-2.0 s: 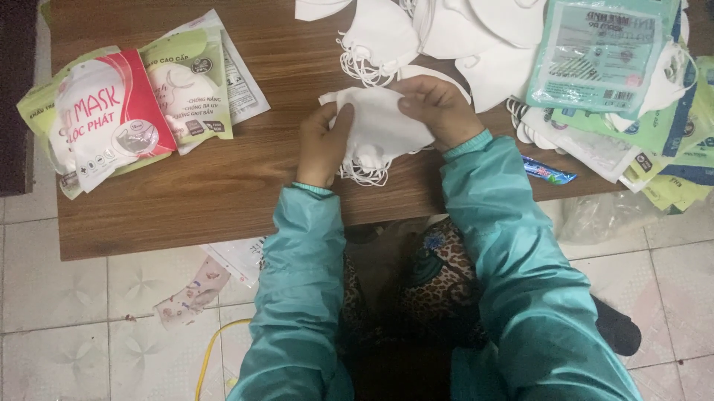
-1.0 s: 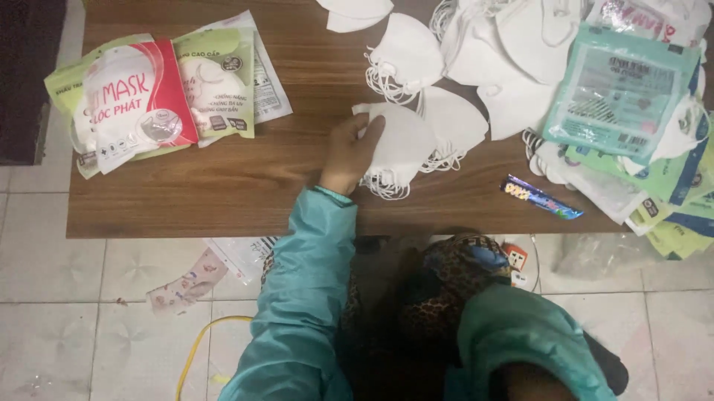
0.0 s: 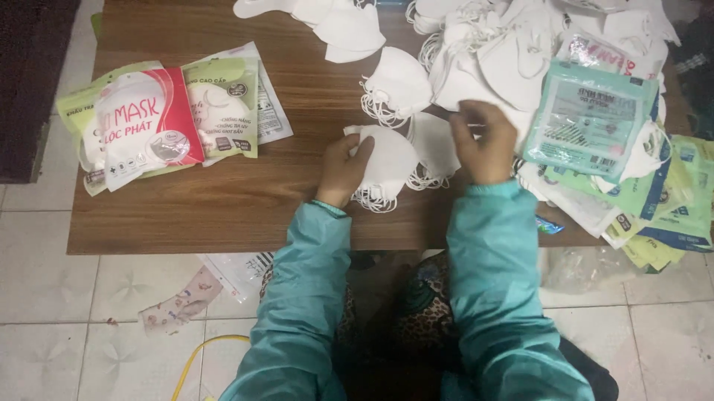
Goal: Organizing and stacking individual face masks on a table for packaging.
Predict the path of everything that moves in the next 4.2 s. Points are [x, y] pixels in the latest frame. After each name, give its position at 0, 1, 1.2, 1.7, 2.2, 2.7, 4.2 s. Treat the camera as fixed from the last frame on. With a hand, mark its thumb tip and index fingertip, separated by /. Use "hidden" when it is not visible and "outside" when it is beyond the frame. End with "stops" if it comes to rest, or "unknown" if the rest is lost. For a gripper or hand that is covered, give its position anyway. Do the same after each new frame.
left hand: [368, 138]/[373, 144] [370, 140]/[375, 142] [368, 140]/[372, 143] [368, 140]/[372, 142] [368, 142]/[370, 139] [359, 150]/[367, 138] [370, 145]/[369, 140]
right hand: [456, 119]/[463, 106] [426, 153]/[452, 117] [428, 152]/[453, 119] [437, 144]/[457, 117] [455, 126]/[453, 114] [444, 119]/[446, 112] [430, 148]/[458, 110]

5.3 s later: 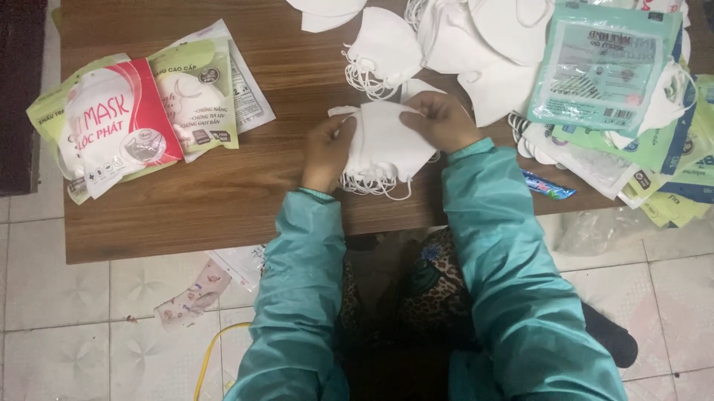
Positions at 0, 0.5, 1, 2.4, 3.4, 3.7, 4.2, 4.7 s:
stack of white face masks: [364, 154] [371, 156] [379, 148] [374, 148] [376, 155] [377, 155] [367, 144] [368, 153]
white face mask: hidden [431, 102] [431, 102] [423, 111] [418, 117] [421, 115] [424, 86] [378, 138]
left hand: [351, 120]/[356, 117] [357, 117]/[359, 119] [350, 117]/[359, 119] [346, 116]/[350, 115] [353, 121]/[354, 119] [352, 122]/[355, 120] [337, 115]/[338, 107] [341, 113]/[350, 111]
right hand: [404, 119]/[404, 112] [388, 128]/[387, 122] [428, 111]/[438, 84] [438, 107]/[441, 87] [439, 119]/[440, 109] [447, 102]/[447, 103] [455, 78]/[459, 61] [396, 120]/[393, 113]

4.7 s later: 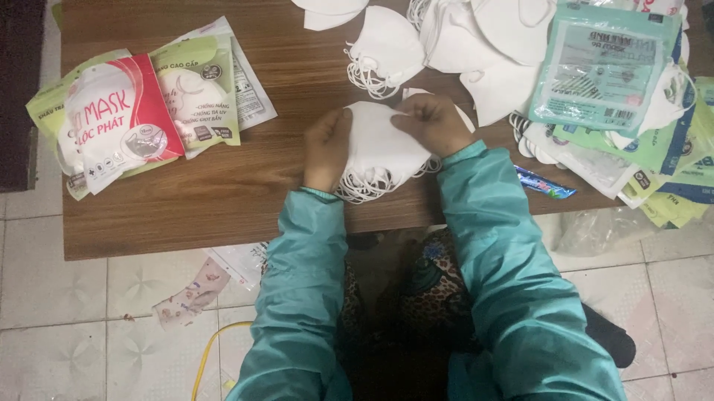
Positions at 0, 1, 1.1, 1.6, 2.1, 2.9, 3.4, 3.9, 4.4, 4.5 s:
stack of white face masks: [370, 154] [366, 140] [366, 141] [367, 141] [367, 142] [368, 142] [366, 142] [359, 145] [370, 153] [372, 148]
white face mask: hidden [421, 118] [421, 118] [429, 111] [427, 114] [428, 115] [431, 103] [392, 135] [381, 141] hidden
left hand: [344, 113]/[352, 112] [332, 109]/[339, 101] [333, 110]/[339, 101] [338, 114]/[337, 101] [335, 111]/[341, 101] [335, 111]/[341, 103] [338, 114]/[339, 103] [342, 114]/[351, 114] stops
right hand: [398, 121]/[396, 114] [431, 124]/[442, 92] [433, 123]/[440, 93] [454, 92]/[454, 85] [436, 116]/[450, 95] [437, 118]/[451, 96] [448, 92]/[455, 81] [397, 127]/[401, 121] [383, 134]/[387, 127] [390, 126]/[394, 117]

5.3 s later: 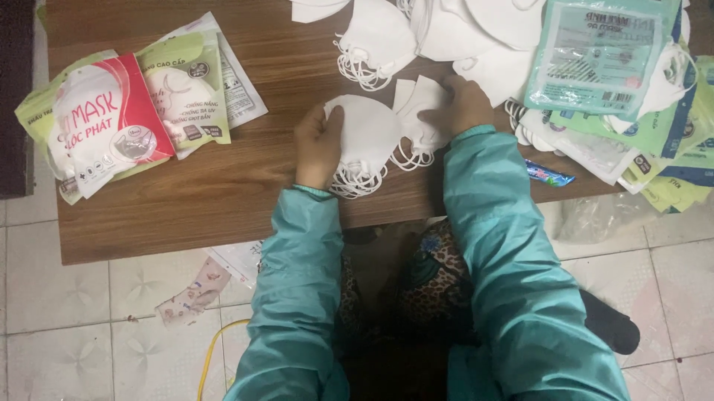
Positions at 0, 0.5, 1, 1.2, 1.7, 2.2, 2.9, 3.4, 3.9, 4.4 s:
stack of white face masks: [366, 138] [366, 138] [366, 139] [367, 140] [359, 142] [363, 141] [361, 153] [366, 141] stops
white face mask: [425, 109] [425, 109] [421, 114] [419, 108] [400, 116] [417, 87] [384, 146] hidden hidden hidden
left hand: [335, 108]/[342, 102] [335, 110]/[343, 105] [335, 111]/[344, 108] [336, 110]/[344, 107] [338, 115]/[343, 106] [337, 115]/[341, 110] [345, 112]/[354, 113] [339, 114]/[329, 85] [333, 116]/[350, 98] [337, 123]/[345, 107]
right hand: [423, 117]/[445, 84] [424, 117]/[452, 81] [432, 111]/[439, 101] [435, 96]/[438, 90] [402, 113]/[405, 84] [432, 73]/[437, 61] [375, 126]/[376, 121] [412, 102]/[414, 96] [420, 119]/[433, 95] [435, 91]/[433, 72]

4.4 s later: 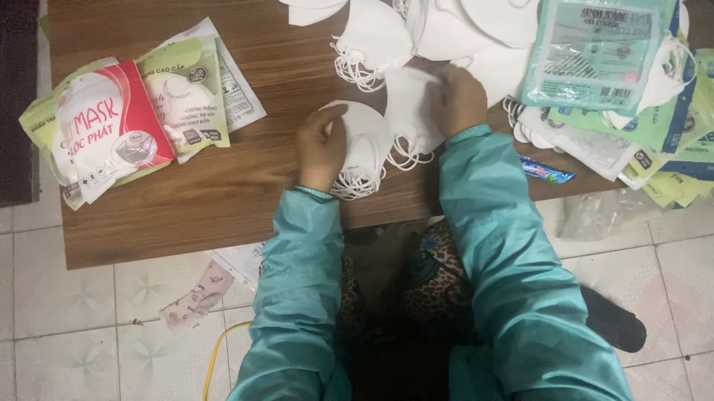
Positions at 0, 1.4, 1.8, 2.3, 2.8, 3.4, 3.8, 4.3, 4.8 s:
white face mask: hidden [415, 111] [415, 112] [420, 70] [384, 122] [376, 133] [375, 138] hidden hidden
left hand: [337, 123]/[344, 107] [333, 108]/[337, 109] stops
right hand: [435, 88]/[433, 70] [424, 115]/[433, 93] [429, 110]/[430, 98] [439, 70]/[453, 48] [387, 119]/[391, 96] [381, 124]/[385, 111] [375, 130]/[378, 115] [424, 109]/[432, 86] [429, 105]/[431, 89]

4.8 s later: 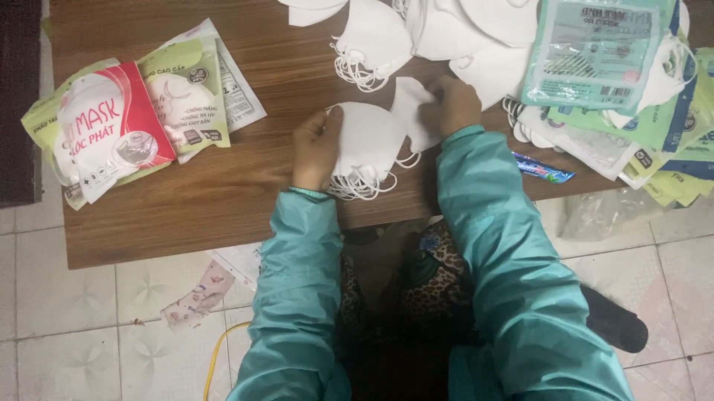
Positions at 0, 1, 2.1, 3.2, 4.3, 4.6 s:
white face mask: [416, 110] [412, 112] [380, 138] hidden hidden hidden
white face mask: hidden hidden [431, 96] [409, 100] [374, 129] hidden
left hand: [336, 112]/[346, 118] [334, 111]/[345, 117] [336, 111]/[345, 110] [322, 115]/[324, 114] [335, 111]/[344, 107] [339, 113]/[349, 109]
right hand: [429, 107]/[431, 91] [430, 102]/[429, 91] [378, 116]/[380, 110] [429, 97]/[431, 93] [384, 122]/[387, 120] [372, 122]/[375, 120]

